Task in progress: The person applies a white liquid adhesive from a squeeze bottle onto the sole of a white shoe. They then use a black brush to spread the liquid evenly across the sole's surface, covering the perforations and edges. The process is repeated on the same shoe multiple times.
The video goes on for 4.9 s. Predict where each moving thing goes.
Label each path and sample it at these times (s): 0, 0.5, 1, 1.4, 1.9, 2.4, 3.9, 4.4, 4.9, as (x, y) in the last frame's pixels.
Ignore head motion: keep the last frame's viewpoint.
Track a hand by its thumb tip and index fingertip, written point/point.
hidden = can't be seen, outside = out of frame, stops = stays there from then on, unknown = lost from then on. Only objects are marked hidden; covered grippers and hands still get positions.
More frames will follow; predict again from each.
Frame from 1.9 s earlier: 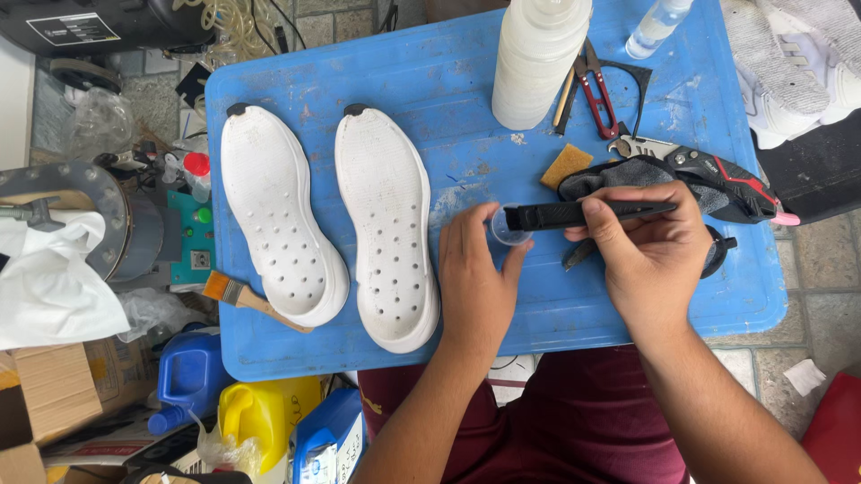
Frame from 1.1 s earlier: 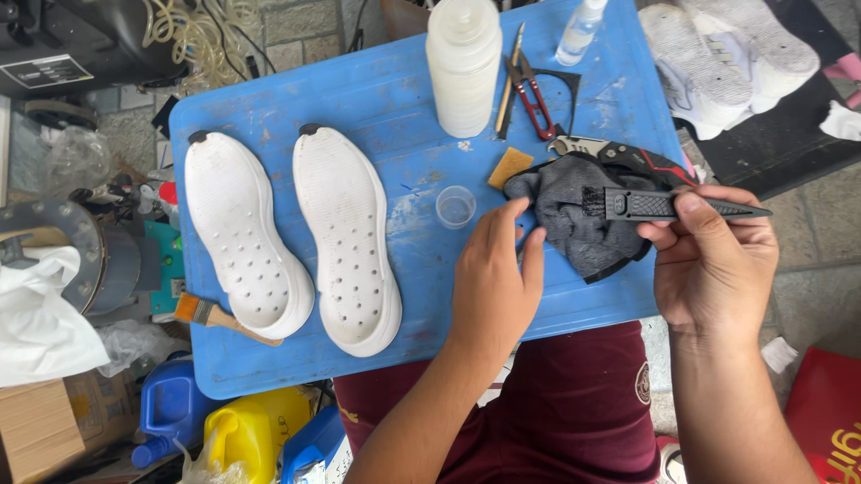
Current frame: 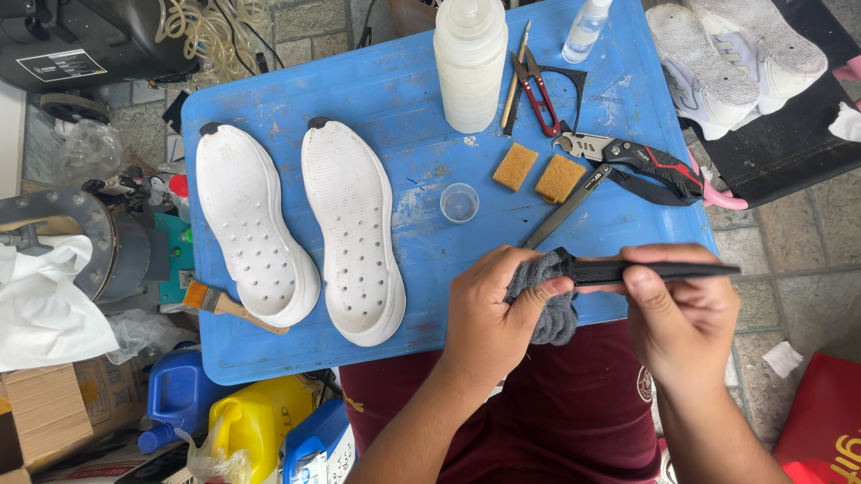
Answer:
black plastic brush: (646, 270) (620, 272) (606, 277) (626, 259) (673, 270) (696, 287) (681, 68) (693, 87) (682, 108)
dark gray cloth: (545, 298) (530, 308) (535, 326) (530, 296) (573, 302) (605, 308) (596, 83) (619, 73) (625, 94)
small clear plastic cup: (459, 203) (459, 203) (459, 203) (459, 203) (459, 203) (459, 203) (463, 197) (540, 113) (546, 111)
left hand: (571, 279)/(549, 265) (561, 295)/(536, 294) (526, 279)/(526, 277) (494, 264)/(504, 249) (603, 311)/(581, 294) (588, 257)/(587, 256) (485, 221)/(444, 168) (553, 135)/(524, 91) (553, 139)/(529, 99)
right hand: (644, 274)/(638, 262) (634, 268)/(620, 265) (642, 274)/(620, 271) (661, 257)/(638, 256) (699, 275)/(681, 276) (702, 290)/(715, 280) (649, 95)/(661, 85) (650, 118)/(676, 108) (635, 130)/(659, 117)

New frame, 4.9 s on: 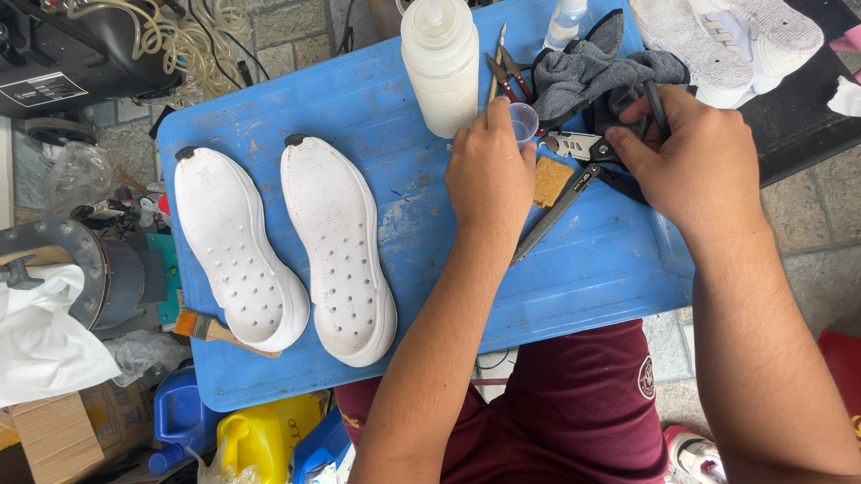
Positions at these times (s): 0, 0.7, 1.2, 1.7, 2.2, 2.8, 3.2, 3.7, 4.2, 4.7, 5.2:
black plastic brush: (658, 113) (537, 254) (523, 286) (505, 325) (534, 324) hidden hidden hidden (490, 342) (505, 309) (518, 315)
small clear plastic cup: (521, 122) (507, 138) stops
white squeeze bottle: (441, 65) (412, 118) (472, 268) (486, 273) (544, 257) (506, 302) (499, 303) (502, 307) (522, 254) (539, 235) (559, 234)
white perforated shoe sole: (338, 250) (338, 250) (338, 250) (338, 250) (338, 250) (338, 250) (338, 250) (338, 250) (338, 250) (370, 279) (370, 373)
left hand: (531, 149)/(503, 110) (466, 133)/(359, 94) (422, 345)/(401, 316) (358, 310)/(326, 296) (427, 328)/(406, 268) (450, 335)/(432, 277) (406, 341)/(398, 354) (434, 343)/(441, 368) (337, 241)/(251, 218) (391, 260)/(315, 206) (297, 325)/(379, 291)
right hand: (612, 138)/(636, 123) (531, 202)/(491, 227) (547, 221)/(493, 227) (534, 234)/(466, 247) (605, 256)/(529, 217) (542, 268)/(487, 244) (531, 266)/(474, 263) (545, 281)/(472, 237) (574, 254)/(525, 191) (608, 215)/(512, 216) (627, 234)/(544, 211)

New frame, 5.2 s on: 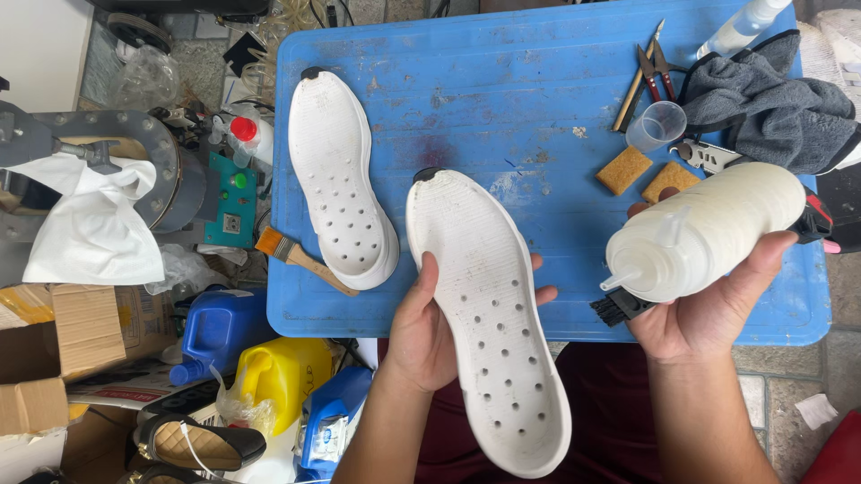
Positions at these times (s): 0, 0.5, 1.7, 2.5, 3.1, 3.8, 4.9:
black plastic brush: (630, 304) (642, 287) (628, 297) hidden hidden hidden hidden
white squeeze bottle: (706, 231) (709, 216) (735, 223) (725, 223) (721, 235) (717, 243) (713, 274)
white perforated shoe sole: (487, 320) (480, 312) (502, 291) (496, 300) (491, 302) (493, 300) (480, 283)
left hand: (422, 255)/(504, 243) (429, 273)/(498, 261) (501, 343)/(488, 216) (459, 300)/(501, 257) (440, 286)/(503, 262) (439, 282)/(501, 256) (415, 249)/(496, 217)
right hand: (797, 245)/(689, 205) (763, 258)/(687, 209) (822, 259)/(708, 209) (748, 258)/(697, 193) (732, 280)/(704, 201) (715, 285)/(710, 199) (711, 320)/(688, 241)

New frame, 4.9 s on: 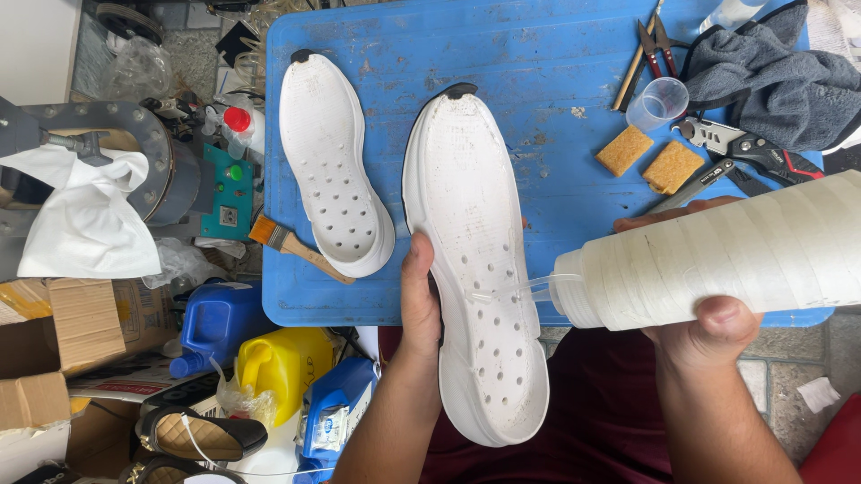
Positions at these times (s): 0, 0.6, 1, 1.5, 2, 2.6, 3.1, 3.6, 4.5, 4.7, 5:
black plastic brush: hidden hidden hidden hidden hidden (578, 309) (552, 163) (606, 231) (590, 236) (621, 231) (611, 248)
white squeeze bottle: (716, 255) (711, 267) (705, 270) (703, 274) (708, 267) (582, 222) (573, 59) (574, 70) stops
white perforated shoe sole: (474, 266) (460, 240) (446, 221) (424, 204) (381, 211) (424, 232) (437, 253) (456, 261) (472, 272) (470, 270) (467, 263)
left hand: (410, 237)/(493, 204) (394, 216)/(471, 174) (381, 214)/(453, 165) (365, 222)/(424, 140) (332, 278)/(358, 145) (339, 225)/(416, 157) (361, 235)/(443, 181) (396, 255)/(455, 206) (421, 285)/(479, 239) (421, 286)/(475, 235) (419, 284)/(469, 230)
right hand: (713, 304)/(688, 224) (704, 320)/(681, 238) (696, 319)/(679, 233) (691, 321)/(674, 243) (702, 303)/(664, 230) (660, 187)/(569, 193) (609, 77)/(541, 74) (665, 178)/(601, 197) (566, 236)/(578, 225) (592, 230)/(609, 224) (581, 246)/(598, 232)

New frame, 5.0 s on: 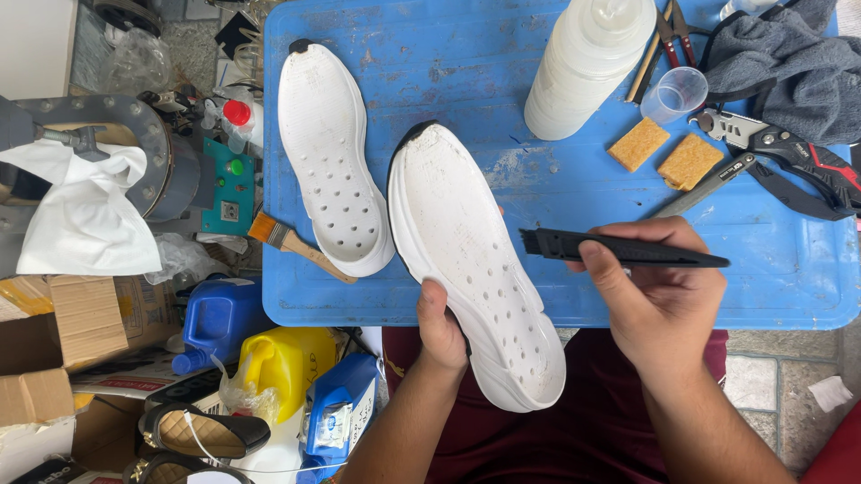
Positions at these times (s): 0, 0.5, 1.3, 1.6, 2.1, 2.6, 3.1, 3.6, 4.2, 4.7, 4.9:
black plastic brush: (624, 251) (619, 269) (614, 289) (613, 292) (633, 299) (627, 320) (625, 307) (636, 303) (612, 299) (615, 303) (691, 300)
white perforated shoe sole: (474, 266) (468, 259) (450, 251) (449, 248) (437, 244) (414, 242) (399, 284) (398, 313) (397, 282) stops
left hand: (424, 288)/(476, 231) (417, 273)/(468, 217) (394, 261)/(439, 190) (395, 269)/(439, 201) (391, 280)/(426, 205) (367, 286)/(390, 182) (386, 375)/(389, 221) (404, 410)/(396, 244) (380, 371)/(381, 226) (379, 360)/(379, 221) (378, 371)/(379, 225)
right hand: (592, 249)/(610, 235) (591, 272)/(606, 256) (582, 296)/(598, 274) (579, 298)/(595, 279) (597, 294)/(618, 279) (590, 319)/(613, 304) (589, 300)/(614, 290) (596, 293)/(621, 280) (579, 300)/(596, 281) (580, 300)/(598, 284) (634, 286)/(671, 275)

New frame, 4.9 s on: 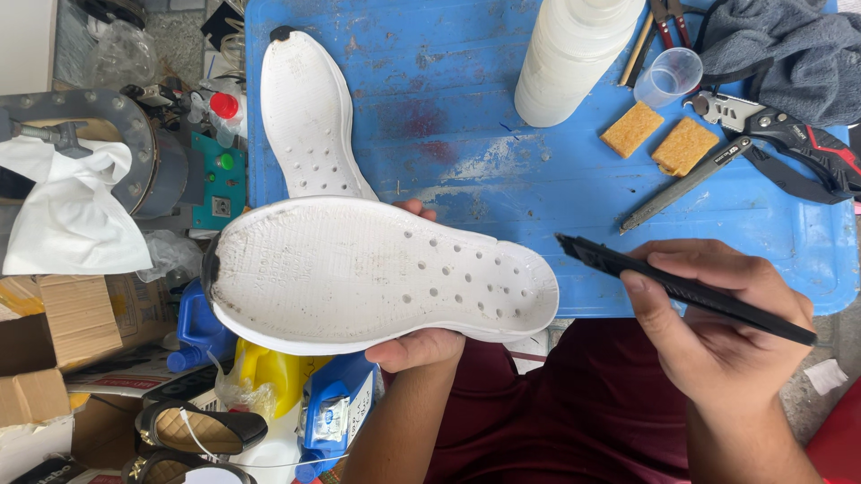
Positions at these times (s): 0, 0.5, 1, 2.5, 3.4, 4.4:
black plastic brush: (683, 289) (664, 292) (670, 292) (605, 301) (578, 312) (589, 175)
white perforated shoe sole: (381, 274) (377, 298) (374, 309) (398, 354) (428, 353) (419, 342)
left hand: (366, 371)/(364, 221) (377, 398)/(381, 238) (379, 403)/(373, 238) (426, 451)/(363, 281) (303, 453)/(398, 304) (347, 279)/(442, 249)
right hand: (626, 277)/(663, 264) (610, 278)/(642, 269) (615, 278)/(654, 268) (570, 296)/(593, 279) (587, 337)/(544, 305) (605, 120)/(557, 126)

